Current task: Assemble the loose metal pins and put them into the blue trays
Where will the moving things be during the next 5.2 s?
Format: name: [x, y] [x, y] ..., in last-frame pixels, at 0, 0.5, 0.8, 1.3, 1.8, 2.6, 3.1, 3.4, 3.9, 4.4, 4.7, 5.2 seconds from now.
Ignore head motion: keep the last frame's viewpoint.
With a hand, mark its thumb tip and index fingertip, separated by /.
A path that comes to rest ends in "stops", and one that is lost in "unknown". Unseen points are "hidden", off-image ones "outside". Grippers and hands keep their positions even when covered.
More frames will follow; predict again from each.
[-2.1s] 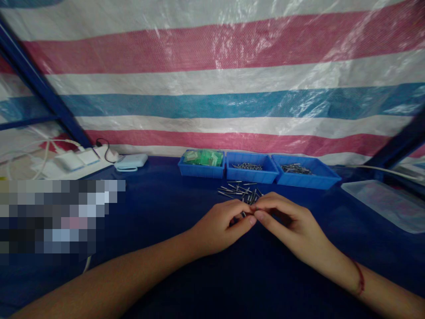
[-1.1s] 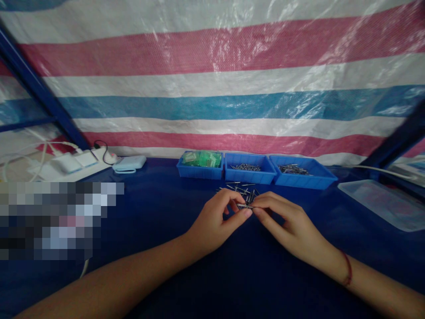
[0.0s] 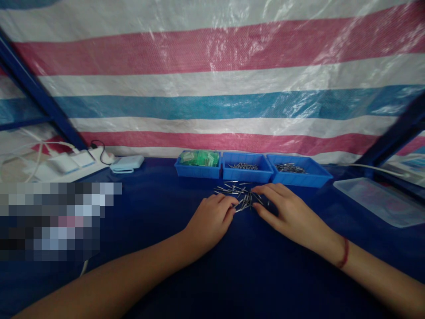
silver metal pin: [240, 209] [243, 203] [245, 205] [244, 202] [289, 160] hidden hidden hidden hidden hidden hidden hidden
silver metal pin: hidden hidden hidden hidden hidden [245, 203] [246, 205] [246, 206] [242, 205] [286, 165] [282, 166] hidden
left hand: [233, 209]/[239, 206] [241, 208]/[243, 200] [245, 211]/[247, 209] [244, 207]/[244, 206] [242, 208]/[244, 200] [239, 204]/[240, 208] [246, 210]/[248, 211] [247, 211]/[248, 213] [243, 209]/[244, 207] [241, 211]/[246, 201] [242, 221]/[250, 212] [236, 211]/[244, 209]
right hand: [257, 205]/[251, 194] [251, 206]/[247, 206] [251, 207]/[246, 207] [253, 205]/[250, 205] [291, 167]/[291, 171] [253, 206]/[246, 203] [252, 208]/[246, 208] [251, 207]/[247, 207] [251, 207]/[248, 207] [292, 166]/[292, 173] [282, 172]/[285, 180] [260, 197]/[263, 205]

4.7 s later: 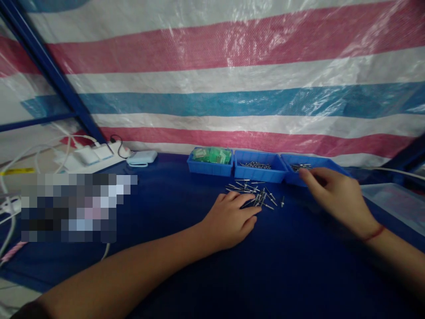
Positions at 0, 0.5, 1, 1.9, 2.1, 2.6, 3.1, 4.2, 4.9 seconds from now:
silver metal pin: hidden [257, 208] [258, 207] [261, 206] [261, 206] [262, 207] [262, 207] [309, 164] hidden
left hand: [256, 219]/[264, 210] [250, 209]/[258, 207] [250, 203]/[262, 200] [261, 207]/[261, 208] [262, 208]/[262, 207] [262, 207]/[263, 207] [260, 205]/[264, 207] [259, 212]/[253, 200] [256, 209]/[255, 212]
right hand: [301, 172]/[302, 180] [276, 196]/[278, 204] [265, 215]/[258, 213] [263, 216]/[252, 211] [262, 215]/[254, 216] [263, 214]/[260, 222] [264, 214]/[260, 221] [311, 169]/[311, 173] [268, 215]/[261, 210]

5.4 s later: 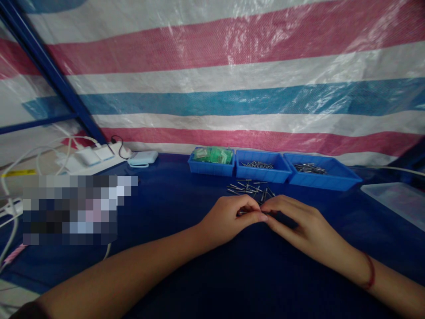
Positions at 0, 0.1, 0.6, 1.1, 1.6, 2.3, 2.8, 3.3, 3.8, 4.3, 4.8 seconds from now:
silver metal pin: [258, 211] [259, 211] [265, 210] [263, 211] [263, 211] [262, 209] [264, 201] [307, 167] hidden hidden hidden
silver metal pin: hidden hidden hidden hidden hidden hidden hidden hidden [264, 223] [263, 211] [264, 213]
left hand: [267, 218]/[262, 217] [268, 219]/[264, 217] [263, 209]/[266, 212] [262, 208]/[264, 209] [261, 208]/[264, 208] [260, 207]/[265, 207] [258, 204]/[262, 200] [262, 220]/[274, 215] [264, 222]/[263, 223] [260, 211]/[265, 210] [262, 210]/[264, 209]
right hand: [267, 220]/[262, 215] [268, 220]/[263, 220] [265, 218]/[257, 216] [263, 218]/[264, 228] [264, 217]/[264, 229] [265, 216]/[262, 221] [277, 206]/[275, 208] [310, 171]/[315, 169] [270, 211]/[268, 211] [266, 218]/[265, 222] [265, 220]/[265, 225]

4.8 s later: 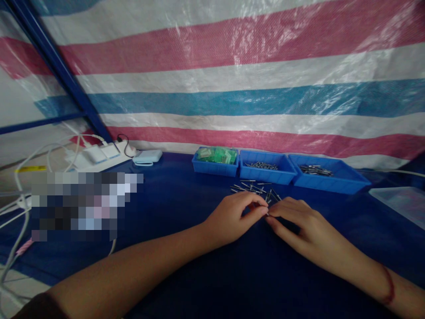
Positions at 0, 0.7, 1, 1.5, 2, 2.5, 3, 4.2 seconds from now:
silver metal pin: [268, 214] [269, 213] [269, 213] [270, 213] [269, 212] [269, 210] [270, 205] hidden
left hand: [266, 211]/[269, 209] [272, 217]/[272, 216] [271, 216]/[273, 215] [269, 213]/[270, 213] [268, 210]/[269, 212] [266, 209]/[270, 210] [262, 205]/[266, 205] [266, 226]/[265, 215]
right hand: [269, 221]/[269, 226] [268, 224]/[264, 229] [269, 224]/[264, 228] [268, 221]/[267, 227] [269, 220]/[266, 227] [271, 218]/[266, 222] [279, 210]/[277, 212] [284, 198]/[282, 190]

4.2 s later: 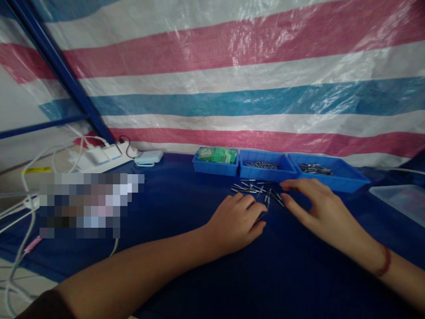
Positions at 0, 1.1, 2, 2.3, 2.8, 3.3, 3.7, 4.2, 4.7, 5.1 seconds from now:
silver metal pin: [265, 213] [268, 207] [277, 181] [316, 166] hidden hidden hidden hidden hidden hidden
silver metal pin: hidden hidden hidden [249, 189] [245, 193] [268, 205] [270, 209] [264, 204] [313, 166] hidden
left hand: [266, 224]/[264, 213] [270, 213]/[271, 215] [266, 208]/[265, 192] [246, 193]/[252, 189] [240, 192]/[240, 195] [268, 209]/[268, 212] [273, 217]/[273, 219] [268, 208]/[266, 205] [269, 221]/[277, 216] [268, 219]/[269, 223]
right hand: [284, 197]/[281, 189] [274, 209]/[270, 208] [289, 190]/[284, 192] [326, 167]/[328, 170] [291, 190]/[288, 186] [275, 210]/[271, 209] [275, 211]/[272, 211] [273, 209]/[269, 213] [324, 165]/[325, 169] [291, 189]/[287, 189]

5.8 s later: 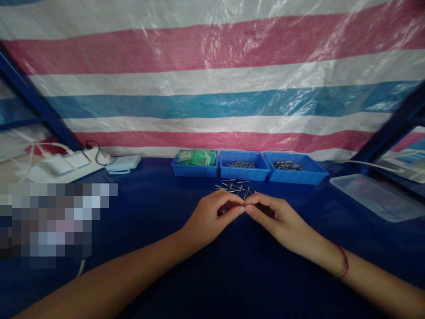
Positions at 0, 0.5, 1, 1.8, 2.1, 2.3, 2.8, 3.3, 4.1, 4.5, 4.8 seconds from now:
silver metal pin: [244, 205] [244, 206] [243, 201] [285, 164] hidden hidden hidden hidden hidden hidden hidden
silver metal pin: hidden hidden hidden [226, 192] [226, 192] [225, 192] [221, 196] [246, 205] [241, 203] [266, 164] [283, 163]
left hand: [243, 209]/[245, 206] [241, 206]/[243, 207] [237, 203]/[240, 203] [216, 188]/[222, 183] [219, 190]/[220, 190] [219, 189]/[218, 193] [221, 188]/[222, 192] [242, 208]/[245, 211] [242, 208]/[242, 206] [231, 195]/[233, 183] [233, 209]/[233, 206]
right hand: [246, 207]/[241, 212] [245, 210]/[241, 217] [246, 205]/[245, 208] [284, 167]/[287, 160] [263, 187]/[261, 180] [256, 196]/[253, 188] [253, 200]/[248, 195] [251, 203]/[249, 205] [253, 205]/[250, 206] [276, 175]/[273, 179] [290, 164]/[289, 166]

